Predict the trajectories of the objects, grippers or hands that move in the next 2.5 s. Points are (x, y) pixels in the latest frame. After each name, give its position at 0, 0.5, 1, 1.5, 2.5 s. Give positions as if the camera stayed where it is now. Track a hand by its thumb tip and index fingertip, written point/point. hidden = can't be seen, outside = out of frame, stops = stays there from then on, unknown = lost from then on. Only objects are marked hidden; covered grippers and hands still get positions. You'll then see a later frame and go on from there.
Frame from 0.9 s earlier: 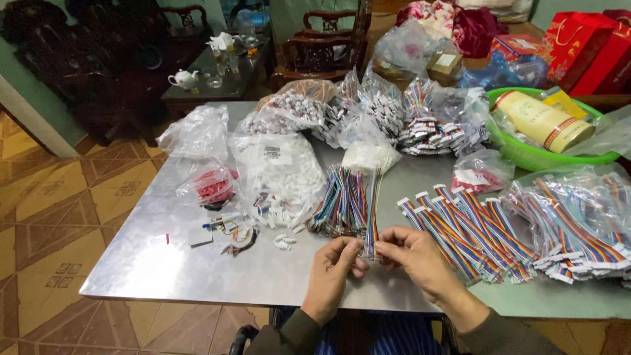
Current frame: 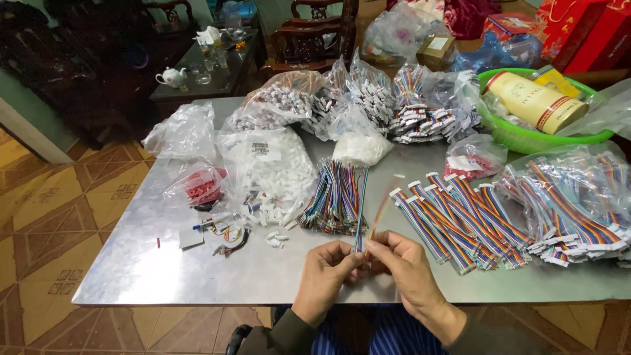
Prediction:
multicolored ribbon cable with white connector: (363, 225) (368, 226) (390, 250) (387, 292) (379, 288)
left hand: (364, 253)/(361, 264) (366, 270)/(363, 280) (387, 290)/(382, 298) (366, 257)/(364, 247) (350, 249)/(348, 254)
right hand: (366, 243)/(363, 247) (353, 259)/(363, 265) (383, 232)/(389, 235) (365, 256)/(381, 265) (353, 256)/(350, 256)

